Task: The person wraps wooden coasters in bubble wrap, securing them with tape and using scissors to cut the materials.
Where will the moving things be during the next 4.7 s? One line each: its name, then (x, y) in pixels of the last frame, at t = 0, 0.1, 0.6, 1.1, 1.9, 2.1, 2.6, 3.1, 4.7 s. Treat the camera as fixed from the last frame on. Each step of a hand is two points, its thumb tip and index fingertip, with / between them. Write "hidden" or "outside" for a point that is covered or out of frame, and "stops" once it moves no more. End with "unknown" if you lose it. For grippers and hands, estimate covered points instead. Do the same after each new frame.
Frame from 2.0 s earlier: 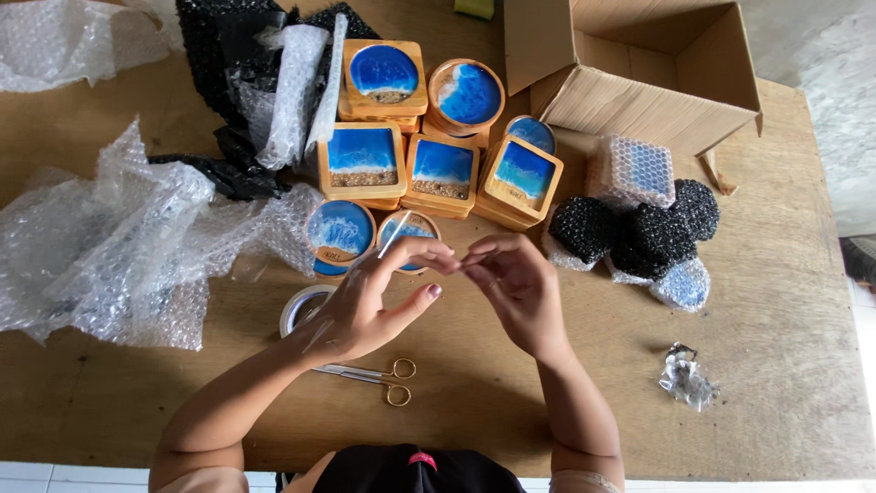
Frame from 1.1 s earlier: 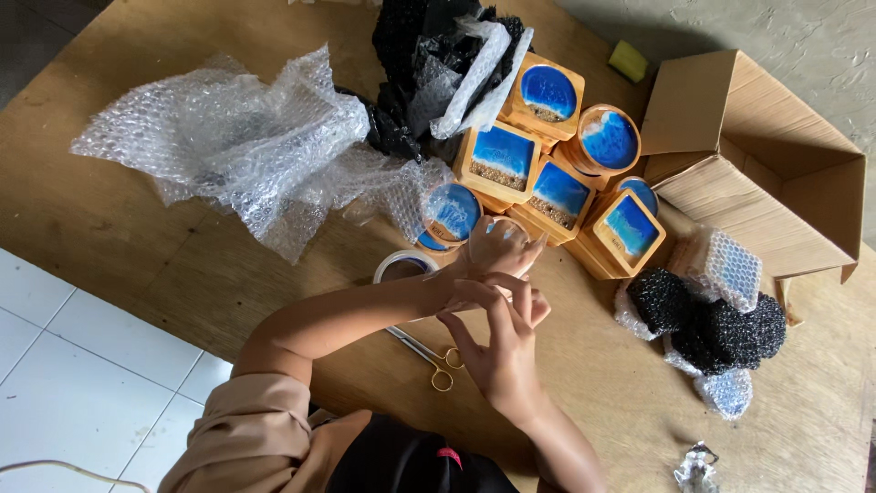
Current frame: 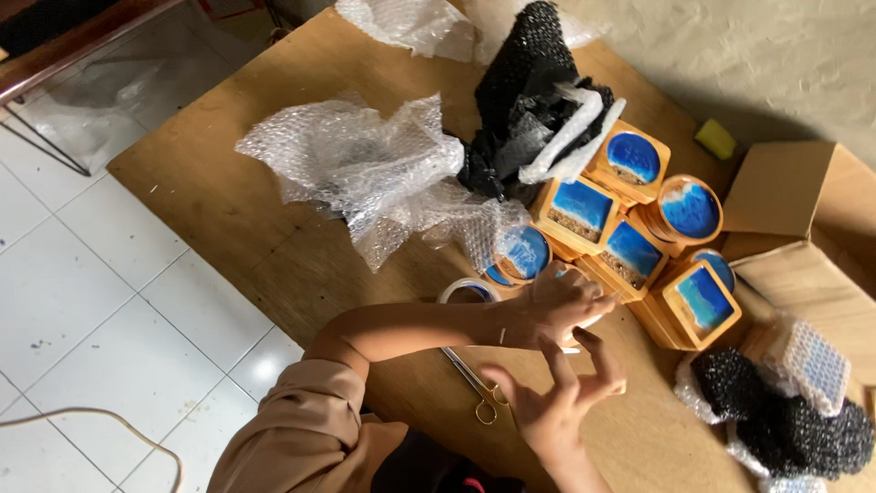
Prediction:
small clear bubble wrap sheet: (472, 223) (472, 223) (472, 223) (430, 209) (486, 235) (504, 228) (610, 232) (594, 234) (566, 308)
bunch of clear and black bubble wrap: (356, 164) (356, 164) (360, 163) (340, 188) (389, 189) (401, 180) (403, 259) (388, 250) (384, 202)
left hand: (583, 293)/(593, 270) (594, 322)/(611, 292) (396, 194)/(395, 153) (405, 274)/(427, 262) (377, 205)/(356, 160) (368, 199)/(354, 155) (343, 194)/(314, 145) (476, 275)/(488, 244) (420, 315)/(439, 284)
right hand: (490, 365)/(557, 346) (518, 391)/(590, 377) (605, 407)/(646, 414) (452, 200)/(476, 177) (580, 227)/(590, 212) (601, 228)/(606, 220) (709, 252)/(719, 254) (696, 245)/(708, 251) (499, 343)/(517, 321)

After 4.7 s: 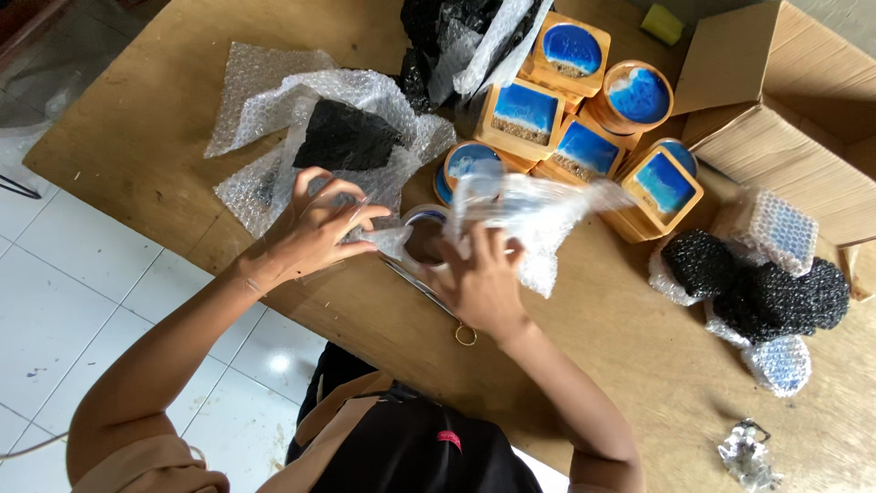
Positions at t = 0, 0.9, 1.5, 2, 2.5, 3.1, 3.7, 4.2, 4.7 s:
small clear bubble wrap sheet: (527, 219) (546, 223) (617, 368) (647, 315) (643, 312) (580, 322) (574, 320) (581, 319) (582, 318)
bunch of clear and black bubble wrap: (322, 144) (294, 142) (398, 176) stops
left hand: (377, 248)/(388, 212) (284, 215)/(264, 196) (645, 324)/(693, 249) (689, 262)/(730, 223) (658, 241)/(677, 198) (548, 373)/(568, 360) (551, 379)/(577, 362) stops
right hand: (457, 258)/(471, 233) (503, 254)/(502, 246) (679, 371)/(751, 369) (654, 376)/(716, 339) (720, 396)/(727, 379) (626, 356)/(637, 347) (613, 342)/(613, 343) (622, 341)/(618, 347) (620, 347)/(625, 351)

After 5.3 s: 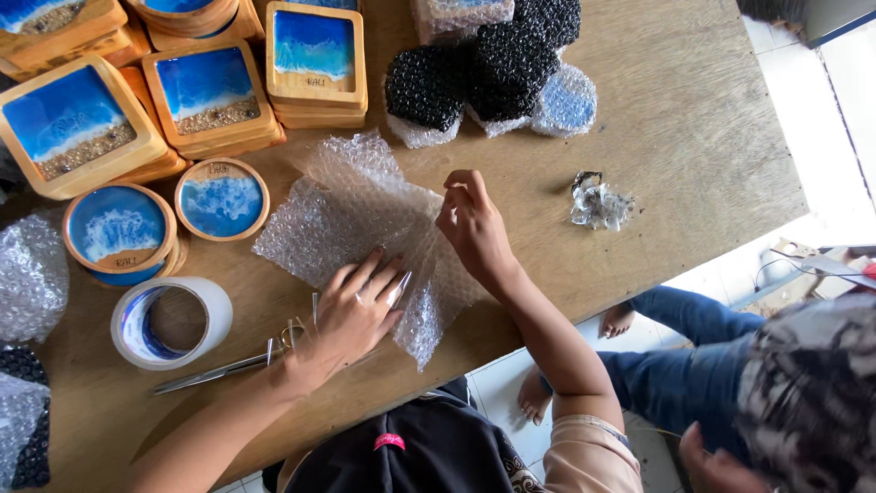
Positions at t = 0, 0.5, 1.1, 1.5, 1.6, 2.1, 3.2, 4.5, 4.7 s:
small clear bubble wrap sheet: (376, 240) (409, 244) (444, 262) (457, 270) (452, 272) (451, 270) (404, 271) stops
square wooden coaster with blue resin: (315, 53) (315, 53) (315, 53) (315, 53) (315, 53) (315, 53) (319, 65) (420, 267) (417, 267)
left hand: (401, 312)/(403, 276) (404, 319)/(406, 282) (376, 298)/(372, 265) (338, 221)/(355, 189) (348, 225)/(366, 193) (304, 230)/(316, 205) (328, 328)/(327, 302) stops
right hand: (454, 205)/(453, 200) (498, 170)/(513, 152) (458, 280)/(456, 236) (407, 297)/(388, 265) (397, 305)/(383, 264) (389, 315)/(377, 259) (337, 120)/(341, 115) (419, 229)/(414, 223) (415, 229)/(411, 223)

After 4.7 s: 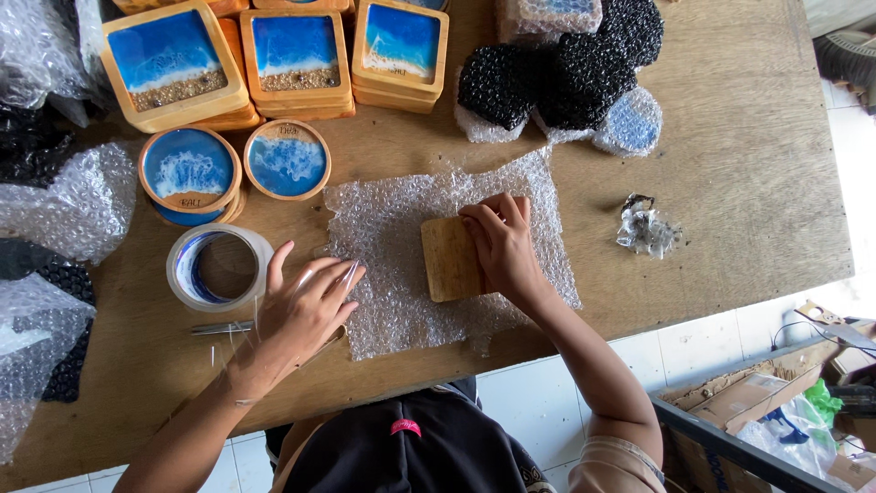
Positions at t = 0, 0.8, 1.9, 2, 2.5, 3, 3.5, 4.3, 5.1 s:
small clear bubble wrap sheet: (449, 256) (448, 257) (440, 267) (436, 260) (443, 263) (450, 260) (466, 262) (493, 255) (496, 258)
left hand: (357, 301)/(362, 273) (356, 299)/(359, 267) (358, 297)/(349, 269) (362, 295)/(345, 263) (357, 291)/(363, 274) (357, 288)/(367, 274) (392, 286)/(407, 284) (464, 264)/(476, 255) (437, 272)/(447, 225)
right hand: (466, 219)/(462, 213) (463, 217)/(460, 205) (451, 308)/(439, 258) (452, 305)/(441, 254) (451, 311)/(439, 261) (454, 297)/(458, 263) (449, 294)/(449, 268) (427, 317)/(479, 252) (471, 292)/(508, 280)

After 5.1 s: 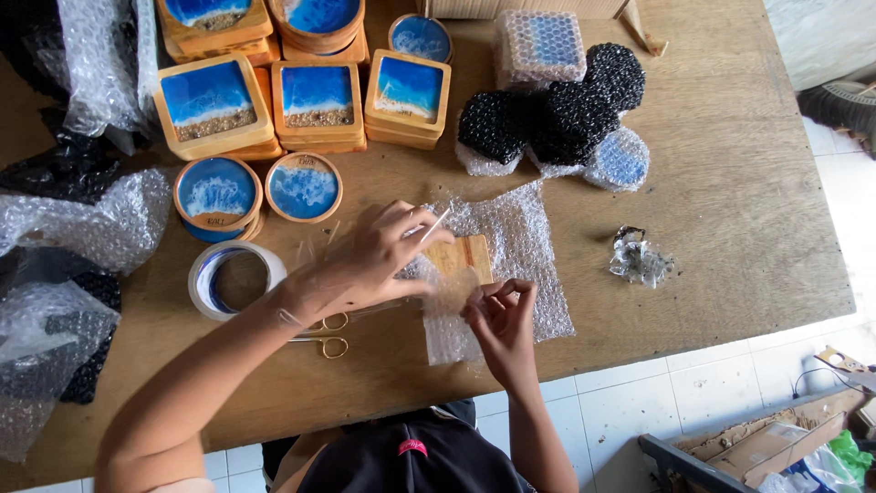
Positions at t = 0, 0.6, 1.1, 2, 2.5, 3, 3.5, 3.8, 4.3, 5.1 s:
small clear bubble wrap sheet: (490, 277) (490, 274) (499, 276) (497, 274) (495, 273) (495, 272) (488, 270) (485, 269) (491, 268) (464, 268)
left hand: (433, 286)/(444, 242) (418, 210)/(427, 198) (483, 203)/(497, 197) (425, 210)/(451, 178) (452, 259)/(450, 243) (468, 320)/(470, 280) (472, 311)/(477, 279) (470, 306)/(476, 279) (469, 303)/(494, 271) (467, 303)/(464, 265)
right hand: (466, 308)/(501, 296) (482, 306)/(499, 296) (483, 311)/(494, 316) (492, 306)/(494, 287) (490, 302)/(491, 280) (493, 300)/(490, 285) (544, 273)/(561, 273) (554, 274)/(564, 270) (563, 268)/(573, 254) (477, 290)/(492, 265)

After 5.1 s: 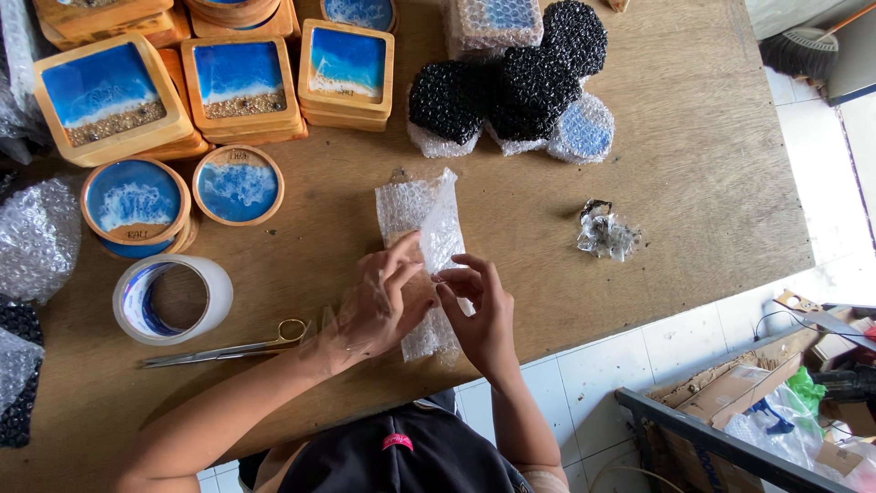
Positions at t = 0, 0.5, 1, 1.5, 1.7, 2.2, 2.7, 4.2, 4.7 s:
small clear bubble wrap sheet: (424, 263) (423, 264) (423, 266) (420, 270) (387, 254) (377, 254) (377, 251) (381, 250) (371, 239)
square wooden coaster with blue resin: (422, 268) (423, 267) (425, 269) (422, 267) (392, 254) (379, 247) (380, 250) (387, 250) (379, 245)
left hand: (431, 299)/(424, 260) (403, 290)/(406, 268) (407, 291)/(416, 261) (379, 293)/(409, 263) (353, 293)/(389, 268) (377, 300)/(366, 282) (372, 305)/(367, 280) (372, 304)/(375, 278) (380, 318)/(366, 282)
right hand: (440, 286)/(453, 259) (421, 294)/(425, 266) (399, 327)/(412, 280) (447, 301)/(443, 268) (426, 292)/(417, 257) (404, 290)/(396, 291) (406, 296)/(398, 296) (424, 317)/(419, 312) (412, 287)/(409, 284)

